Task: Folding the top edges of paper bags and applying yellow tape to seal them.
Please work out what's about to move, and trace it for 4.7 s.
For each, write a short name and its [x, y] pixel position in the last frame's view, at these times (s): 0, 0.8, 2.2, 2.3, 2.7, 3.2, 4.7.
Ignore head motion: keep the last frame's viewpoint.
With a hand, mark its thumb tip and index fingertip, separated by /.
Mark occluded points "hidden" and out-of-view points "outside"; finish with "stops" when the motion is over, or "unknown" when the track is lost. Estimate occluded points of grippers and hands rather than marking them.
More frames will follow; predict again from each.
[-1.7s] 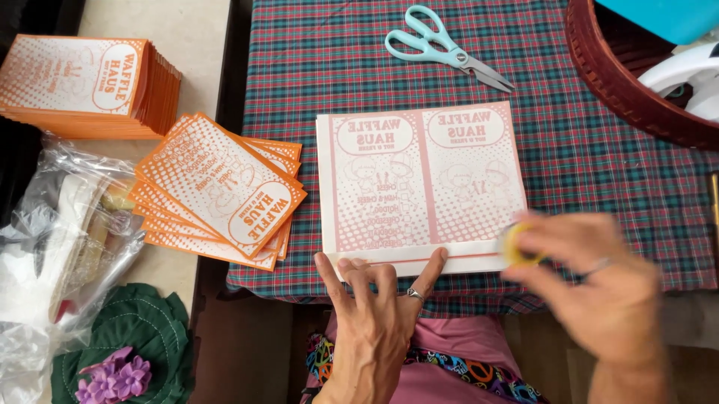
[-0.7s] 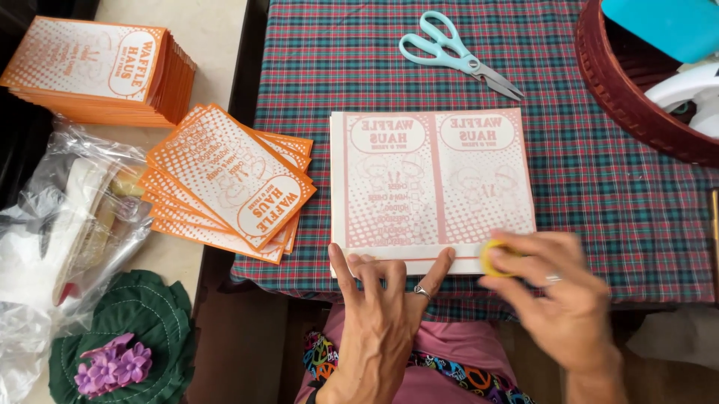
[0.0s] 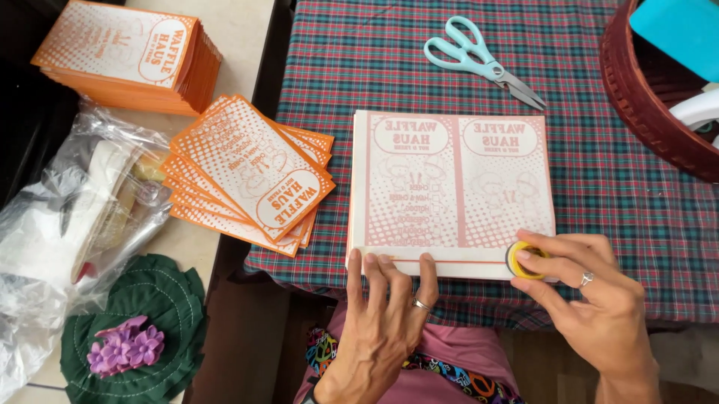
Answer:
small round yellow tape roll: [527, 259] [470, 260] [404, 252] [403, 251] [422, 253] [423, 253] hidden
left hand: [403, 294]/[428, 257] [436, 289]/[418, 253] [436, 292]/[417, 252] [437, 290]/[419, 252] [437, 275]/[427, 259] [426, 269]/[421, 250] [372, 252]/[364, 267]
right hand: [506, 281]/[512, 259] [458, 281]/[462, 245] [417, 273]/[432, 230] [440, 277]/[448, 251] [465, 271]/[462, 260] [464, 272]/[463, 261] [457, 281]/[460, 256]

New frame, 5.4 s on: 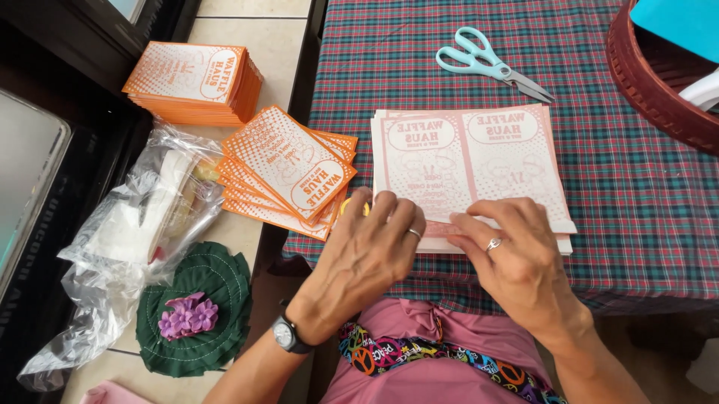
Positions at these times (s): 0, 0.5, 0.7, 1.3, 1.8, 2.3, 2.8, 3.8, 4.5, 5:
orange and white Waffle Haus paper bag sheet: [467, 174] [472, 178] [458, 177] [445, 167] stops
left hand: [409, 224]/[412, 218] [406, 226]/[416, 206] [424, 244]/[435, 230] [450, 239]/[458, 232] [452, 252]/[459, 240] [515, 233]/[494, 241] [515, 232]/[496, 235] [512, 229]/[503, 220] [513, 232]/[505, 222] [511, 233]/[508, 224]
right hand: [453, 231]/[457, 216] [507, 220]/[500, 223] [528, 214]/[523, 212] [533, 242]/[538, 235] [530, 244]/[532, 239] [535, 243]/[532, 235] [536, 240]/[540, 239] [532, 239]/[539, 235] [531, 240]/[538, 234] [560, 246]/[556, 238]

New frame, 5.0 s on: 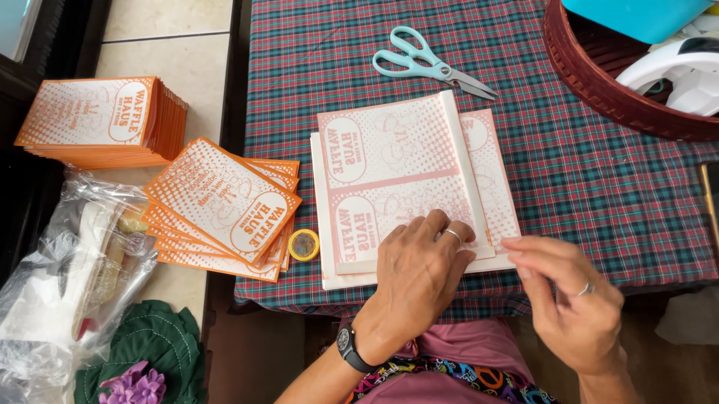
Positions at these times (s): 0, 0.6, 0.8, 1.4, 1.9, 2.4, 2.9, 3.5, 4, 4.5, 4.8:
left hand: [470, 249]/[466, 239] [438, 268]/[417, 254] [394, 267]/[369, 272] [346, 270]/[336, 278] [347, 269]/[338, 277] [346, 268]/[338, 280] [348, 272]/[340, 281] [342, 280]/[370, 273] [371, 303]/[375, 278] [387, 297]/[389, 274] [407, 272]/[379, 276]
right hand: [518, 262]/[513, 255] [474, 289]/[466, 266] [452, 294]/[448, 267] [445, 287]/[441, 264] [448, 283]/[442, 265] [456, 280]/[444, 265] [463, 277]/[445, 266] [468, 276]/[445, 263] [470, 278]/[442, 270] stops

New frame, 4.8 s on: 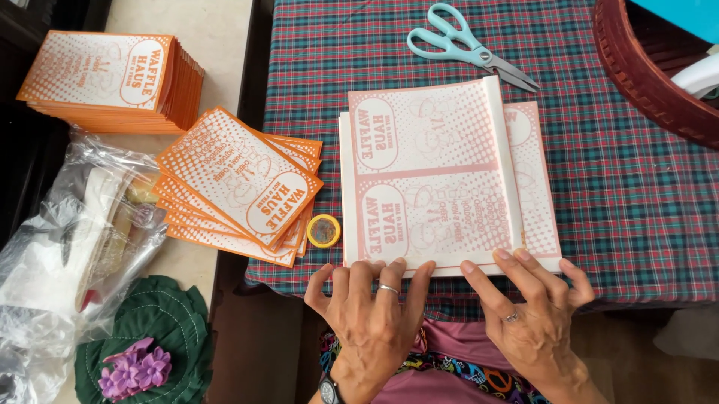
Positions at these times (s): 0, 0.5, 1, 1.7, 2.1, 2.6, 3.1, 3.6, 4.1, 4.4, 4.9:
small round yellow tape roll: [324, 230] [324, 230] hidden hidden [436, 275] [422, 257] [419, 257] [350, 250] [313, 251] [338, 253] [382, 258]
left hand: [434, 263]/[405, 265] [313, 258]/[328, 246] [331, 235]/[334, 212] [471, 302]/[482, 289] [448, 298]/[469, 270] [434, 291]/[433, 257] [425, 289]/[424, 261] [378, 273]/[375, 254] [340, 263]/[336, 243] [478, 287]/[473, 255] [447, 285]/[441, 266]
right hand: [490, 276]/[465, 269] [484, 272]/[467, 269] [484, 270]/[466, 266] [486, 287]/[500, 267] [484, 277]/[477, 275] [488, 273]/[467, 265] [489, 273]/[469, 267] [499, 267]/[497, 268] [514, 265]/[511, 255] stops

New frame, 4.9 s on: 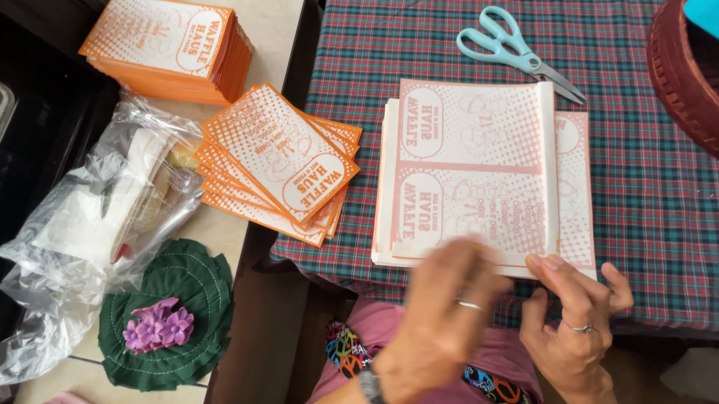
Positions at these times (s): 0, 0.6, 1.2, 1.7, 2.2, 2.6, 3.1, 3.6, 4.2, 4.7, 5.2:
small round yellow tape roll: [419, 249] [480, 261] [431, 256] [512, 262] [524, 270] [593, 279] [561, 282] [612, 271] [562, 129] [625, 180] [625, 180]
orange and white Waffle Haus paper bag sheet: [473, 166] [473, 166] [473, 166] [473, 166] [473, 166] [473, 166] [473, 166] [467, 191] [467, 192] [455, 220] [482, 271]
left hand: [486, 285]/[482, 265] [496, 289]/[489, 271] [443, 274]/[442, 255] [477, 287]/[479, 260] [484, 280]/[492, 264] [482, 273]/[492, 263] [475, 278]/[491, 263] [524, 305]/[525, 290] [535, 289]/[536, 286] [532, 327]/[539, 313] [566, 399]/[576, 393]
right hand: [548, 278]/[548, 270] [549, 278]/[547, 271] [543, 290]/[549, 269] [504, 287]/[512, 269] [499, 278]/[504, 268] [562, 278]/[581, 271] [539, 279]/[553, 271] [573, 268]/[592, 257] [537, 135]/[548, 120] [621, 189]/[632, 172] [570, 277]/[574, 259]

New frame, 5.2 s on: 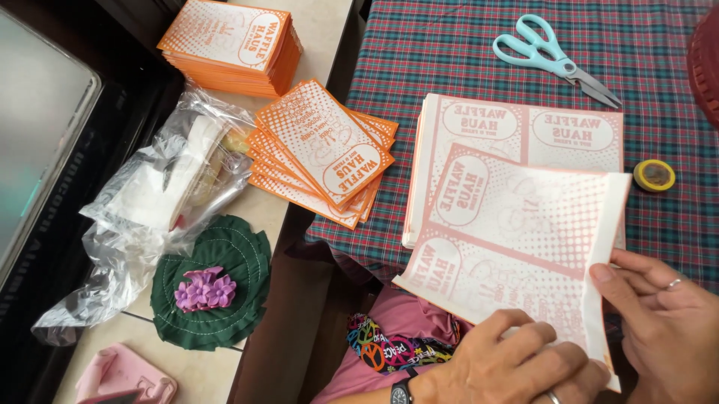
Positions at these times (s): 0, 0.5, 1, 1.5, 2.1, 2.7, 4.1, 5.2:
orange and white Waffle Haus paper bag sheet: [511, 254] [516, 254] [508, 303] [509, 300] [510, 305] [510, 307] [543, 154] [527, 163]
left hand: [591, 366]/[602, 361] [572, 311]/[592, 303] [570, 290]/[570, 256] [543, 274]/[548, 257] [529, 279]/[530, 266] [530, 284]/[530, 272] [494, 225]/[507, 213] [489, 237]/[491, 233]
right hand: [600, 268]/[604, 253] [590, 310]/[599, 288] [574, 343]/[564, 315] [564, 360]/[590, 328] [574, 346]/[575, 338] [574, 345]/[573, 334] [598, 233]/[595, 233] [568, 245]/[562, 237]

